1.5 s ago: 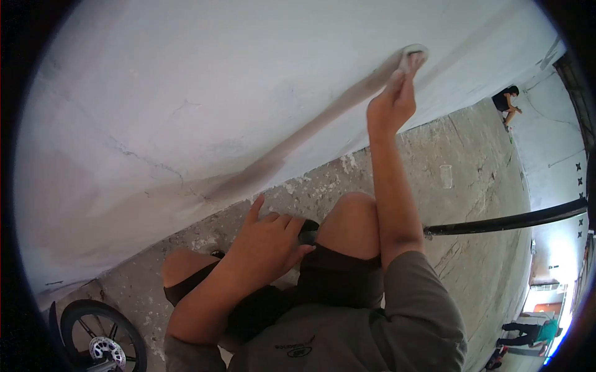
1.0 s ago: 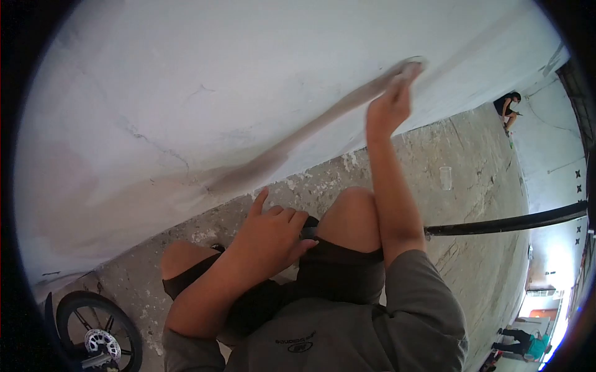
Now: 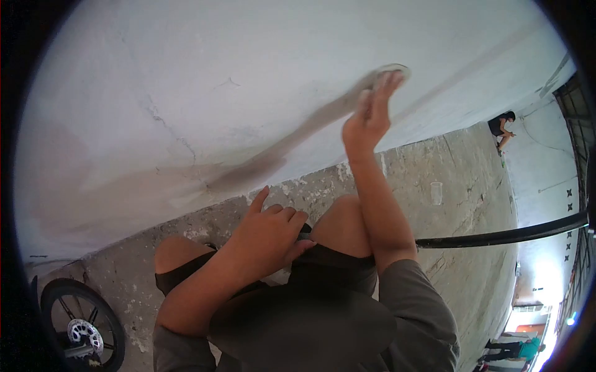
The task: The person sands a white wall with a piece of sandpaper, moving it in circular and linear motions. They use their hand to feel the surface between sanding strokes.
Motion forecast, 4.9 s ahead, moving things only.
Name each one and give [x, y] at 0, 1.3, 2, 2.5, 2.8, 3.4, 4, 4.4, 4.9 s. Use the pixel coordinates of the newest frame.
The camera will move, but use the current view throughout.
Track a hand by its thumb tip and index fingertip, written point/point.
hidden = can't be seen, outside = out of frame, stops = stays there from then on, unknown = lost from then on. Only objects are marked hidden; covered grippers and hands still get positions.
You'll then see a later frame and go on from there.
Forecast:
pale gray sandpaper: [392, 74] [365, 72] [338, 72] [329, 73] [317, 78] [317, 92] [335, 87] [321, 76] [346, 69]
left hand: [306, 245]/[301, 218] [314, 245]/[303, 228] [314, 241]/[306, 221] [313, 239]/[302, 223] [313, 241]/[301, 225] [318, 233]/[304, 218] [321, 238]/[309, 221] [301, 244]/[299, 233] [312, 247]/[302, 226]
right hand: [374, 88]/[393, 68] [358, 73]/[362, 56] [333, 88]/[328, 67] [323, 88]/[314, 70] [321, 95]/[311, 76] [312, 102]/[315, 69] [323, 87]/[329, 62] [308, 99]/[302, 78] [330, 91]/[329, 70]

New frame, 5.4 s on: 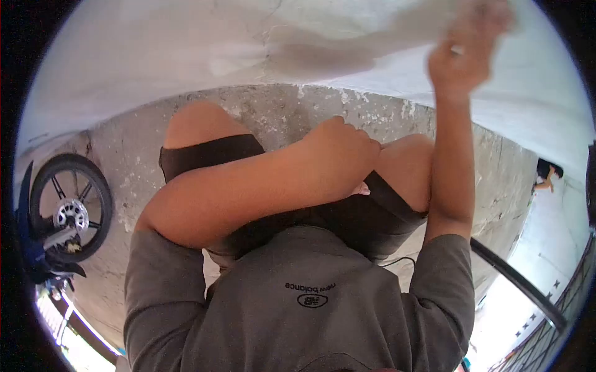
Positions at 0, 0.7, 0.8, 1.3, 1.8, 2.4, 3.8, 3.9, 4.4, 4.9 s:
pale gray sandpaper: [489, 11] outside outside outside outside outside outside outside outside [486, 1]
left hand: [359, 193]/[357, 157] [360, 185]/[356, 147] [360, 184]/[355, 147] [358, 182]/[351, 152] [359, 182]/[352, 156] [365, 189]/[364, 162] [357, 184]/[356, 150] [358, 183]/[355, 149] [360, 183]/[356, 143] [366, 183]/[367, 132]
right hand: [464, 22]/outside [419, 20]/outside [463, 7]/outside [458, 13]/outside [461, 14]/outside [460, 18]/outside [443, 6]/outside [454, 11]/outside [412, 20]/outside [457, 7]/outside

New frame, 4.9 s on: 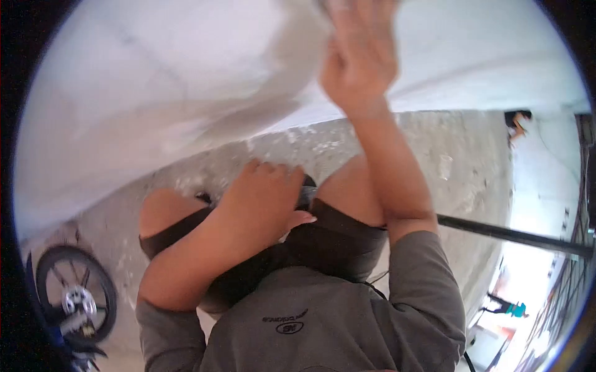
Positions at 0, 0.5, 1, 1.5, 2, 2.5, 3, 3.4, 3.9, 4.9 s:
pale gray sandpaper: [349, 5] [290, 26] [267, 24] [245, 23] outside [282, 17] [541, 45] hidden [399, 111] hidden
left hand: [308, 221]/[296, 175] [299, 213]/[297, 168] [297, 217]/[301, 171] [306, 216]/[318, 174] [320, 213]/[319, 170] [317, 214]/[309, 174] [316, 212]/[304, 167] [312, 210]/[304, 165] [327, 194]/[317, 155] [325, 196]/[319, 157]
right hand: [324, 30]/outside [296, 59]/[277, 43] [267, 5]/outside [259, 48]/[237, 33] [341, 30]/[336, 5] [303, 50]/[272, 27] [529, 55]/[545, 42] unknown

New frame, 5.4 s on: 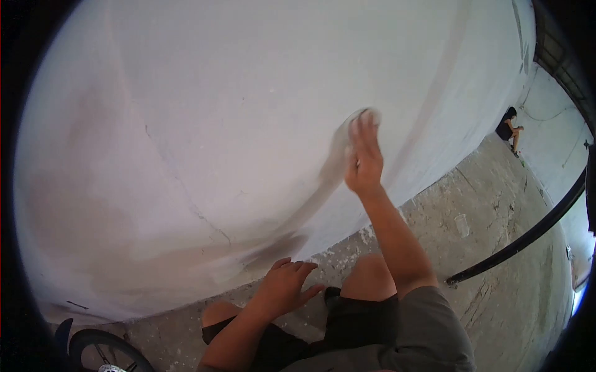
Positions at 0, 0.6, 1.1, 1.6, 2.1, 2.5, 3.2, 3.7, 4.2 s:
pale gray sandpaper: [364, 121] [389, 143] [398, 148] [387, 157] [394, 143] [387, 147] [366, 149] [335, 158] [372, 145]
left hand: [320, 288]/[314, 267] [327, 287]/[322, 264] [323, 286]/[318, 263] [320, 287]/[317, 264] [299, 370]/[321, 348] outside [315, 299]/[306, 279] [312, 275]/[302, 259] [313, 272]/[297, 254]
right hand: [350, 144]/[357, 118] [380, 150]/[395, 138] [396, 151]/[400, 142] [386, 162]/[391, 153] [385, 154]/[389, 141] [380, 155]/[386, 143] [361, 163]/[367, 144] [332, 175]/[333, 154] [364, 159]/[372, 140]

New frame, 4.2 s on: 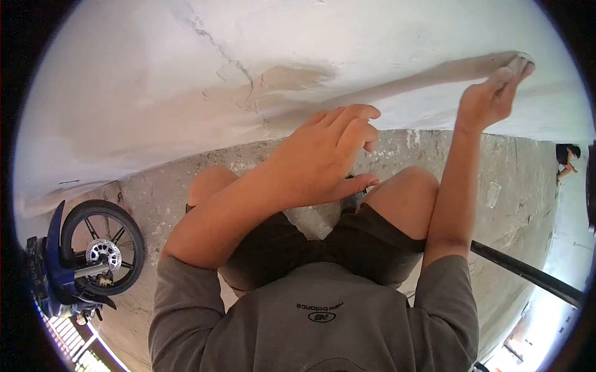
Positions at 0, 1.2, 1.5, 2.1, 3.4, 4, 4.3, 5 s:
pale gray sandpaper: [519, 63] [491, 33] [502, 41] [492, 49] [501, 93] [492, 104] [492, 104] [523, 91]
left hand: [372, 177]/[364, 142] [370, 186]/[370, 168] [369, 185]/[366, 172] [364, 197]/[370, 186] [363, 218]/[359, 195] [363, 219]/[366, 193] stops
right hand: [505, 70]/[518, 58] [464, 46]/[474, 20] [477, 52]/[490, 31] [468, 67]/[493, 46] [504, 94]/[500, 85] [501, 101]/[494, 96] [505, 97]/[504, 93] [522, 92]/[518, 85]

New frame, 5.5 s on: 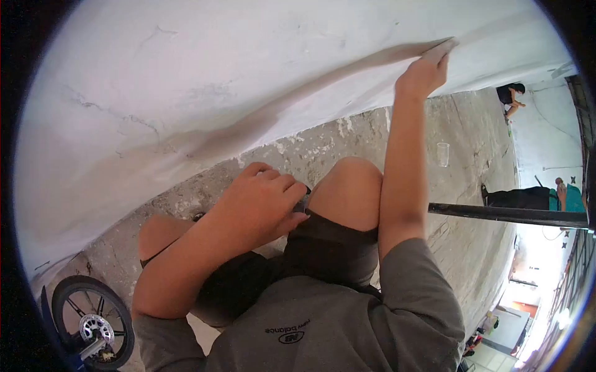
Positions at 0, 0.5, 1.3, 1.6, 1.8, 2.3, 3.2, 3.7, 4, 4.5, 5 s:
pale gray sandpaper: [447, 46] [439, 42] hidden hidden hidden [389, 40] [405, 17] [440, 25] [436, 24] [417, 22] [432, 31]
right hand: [448, 43]/[431, 35] [435, 44]/[421, 37] [417, 28]/[429, 18] [394, 31]/[412, 16] [412, 28]/[422, 18] [386, 33]/[413, 15] [395, 29]/[411, 11] [417, 35]/[432, 22] [405, 31]/[421, 15] [398, 37]/[418, 24] [417, 37]/[425, 27]

